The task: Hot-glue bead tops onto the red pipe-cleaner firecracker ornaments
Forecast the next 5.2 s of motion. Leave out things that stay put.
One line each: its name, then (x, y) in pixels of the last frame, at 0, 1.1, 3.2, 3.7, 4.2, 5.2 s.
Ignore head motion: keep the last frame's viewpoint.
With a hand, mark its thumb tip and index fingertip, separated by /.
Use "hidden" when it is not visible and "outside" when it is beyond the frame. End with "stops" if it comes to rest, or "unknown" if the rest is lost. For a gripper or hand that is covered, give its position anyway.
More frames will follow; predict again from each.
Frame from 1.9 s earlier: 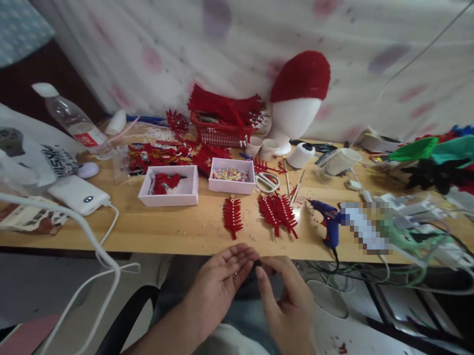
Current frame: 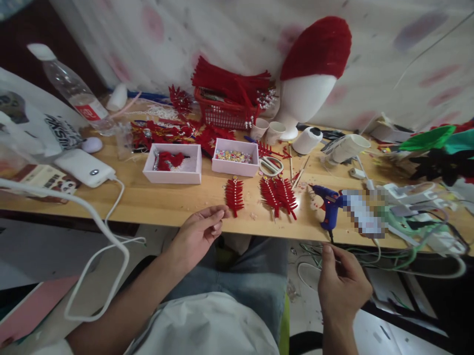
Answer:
blue hot glue gun: (330, 200) (336, 200) hidden (263, 220) (264, 219) (353, 199)
left hand: (226, 214)/(226, 211) (227, 203)/(223, 204) (235, 216)/(236, 217) stops
right hand: (327, 247)/(324, 246) (322, 201)/(324, 208) unknown

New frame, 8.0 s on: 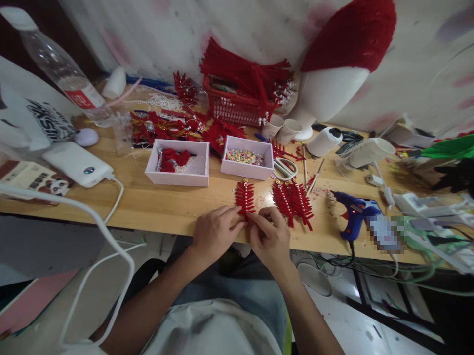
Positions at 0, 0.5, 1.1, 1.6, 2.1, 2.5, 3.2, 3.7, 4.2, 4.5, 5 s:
beaded red firecracker ornament: (244, 198) (245, 198) (244, 198) (245, 198) (245, 201) (247, 201) (254, 205) (309, 207) (327, 191) (330, 189) (349, 182)
left hand: (242, 222)/(241, 210) (242, 222)/(242, 212) (242, 222)/(242, 213) (243, 222)/(242, 214) (198, 177)/(202, 187) (186, 141)/(189, 154) (185, 160)/(192, 162) (195, 155)/(200, 150) (267, 170)/(261, 178) (273, 197)/(273, 199) (294, 204)/(289, 203)
right hand: (256, 223)/(246, 216) (255, 223)/(246, 213) (257, 224)/(247, 214) (258, 223)/(248, 213) (251, 225)/(257, 227) (250, 221)/(250, 230) (270, 226)/(266, 228) (321, 230)/(319, 233) (354, 220)/(349, 225) (350, 216)/(345, 220) (374, 219)/(364, 222)

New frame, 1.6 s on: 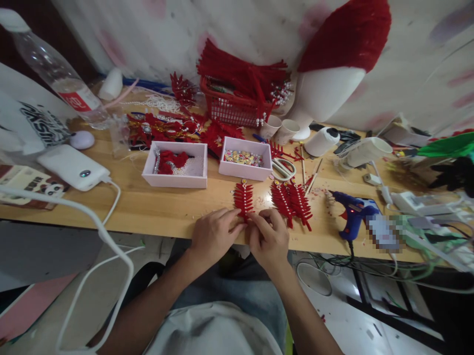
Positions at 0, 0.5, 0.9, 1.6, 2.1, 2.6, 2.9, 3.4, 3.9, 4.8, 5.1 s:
beaded red firecracker ornament: (244, 199) (245, 203) (246, 202) (254, 207) (312, 209) (330, 193) (332, 191) (353, 183) (362, 184) (368, 185) (362, 188)
left hand: (241, 224)/(241, 215) (195, 180)/(199, 189) (183, 143)/(186, 156) (183, 162)/(190, 163) (192, 157)/(197, 152) (265, 171)/(260, 179) (272, 198)/(272, 200) (293, 204)/(288, 204) (297, 182)/(299, 187) (245, 192)/(241, 189) (208, 207)/(195, 222)
right hand: (256, 225)/(247, 215) (250, 226)/(256, 229) (249, 223)/(249, 232) (269, 228)/(265, 230) (320, 231)/(318, 234) (352, 221)/(348, 226) (349, 217)/(344, 221) (372, 220)/(363, 223) (381, 220)/(370, 221) (390, 224)/(377, 225) (384, 224)/(371, 226)

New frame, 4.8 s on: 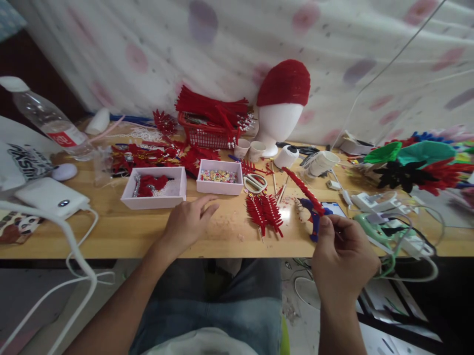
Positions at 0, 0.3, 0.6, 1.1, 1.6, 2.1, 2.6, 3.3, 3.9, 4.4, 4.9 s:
beaded red firecracker ornament: (303, 189) (300, 192) (299, 195) (297, 199) (287, 201) (267, 198) (266, 207) stops
left hand: (217, 205)/(215, 204) (182, 223)/(172, 240) (242, 197)/(251, 209) (269, 213)/(264, 216) (264, 208)/(260, 209) (241, 198)/(239, 202) (248, 215)/(248, 214) (234, 239)/(231, 247) (224, 294)/(215, 319) unknown
right hand: (323, 218)/(320, 222) (320, 220)/(317, 223) (318, 221)/(313, 225) (313, 224)/(310, 228) (301, 221)/(299, 226) (280, 213)/(278, 216) (273, 222)/(270, 224) (256, 222)/(261, 225) (281, 221)/(281, 222) (203, 318)/(197, 287) (198, 290)/(201, 269)

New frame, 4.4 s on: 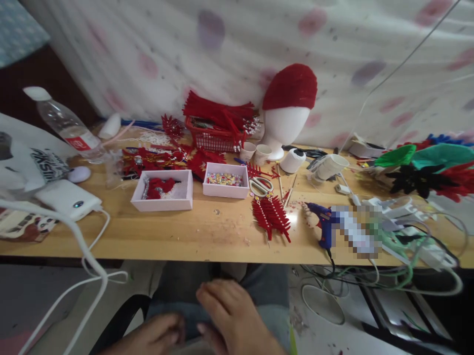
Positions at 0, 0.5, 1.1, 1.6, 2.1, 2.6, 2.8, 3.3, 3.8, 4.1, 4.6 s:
plain red pipe-cleaner ornament: hidden hidden hidden hidden hidden (232, 122) (234, 156) (216, 224) (217, 219) stops
right hand: (209, 320)/(204, 289) (204, 292)/(206, 271) (226, 295)/(225, 307) (238, 162)/(238, 163) (227, 160)/(227, 157) (243, 119)/(238, 116) (251, 137)/(251, 133) (228, 196)/(226, 195) (258, 176)/(262, 173) (261, 172)/(265, 175) (259, 174)/(263, 177)

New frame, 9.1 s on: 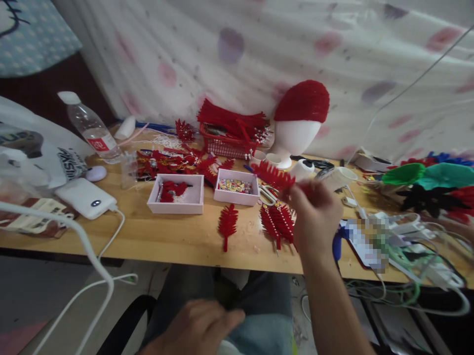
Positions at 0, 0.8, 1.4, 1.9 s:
plain red pipe-cleaner ornament: (273, 177) (250, 232) (245, 224) (242, 222)
right hand: (290, 185)/(290, 185) (253, 253)/(251, 252) (249, 245)/(246, 243) (248, 242)/(245, 240)

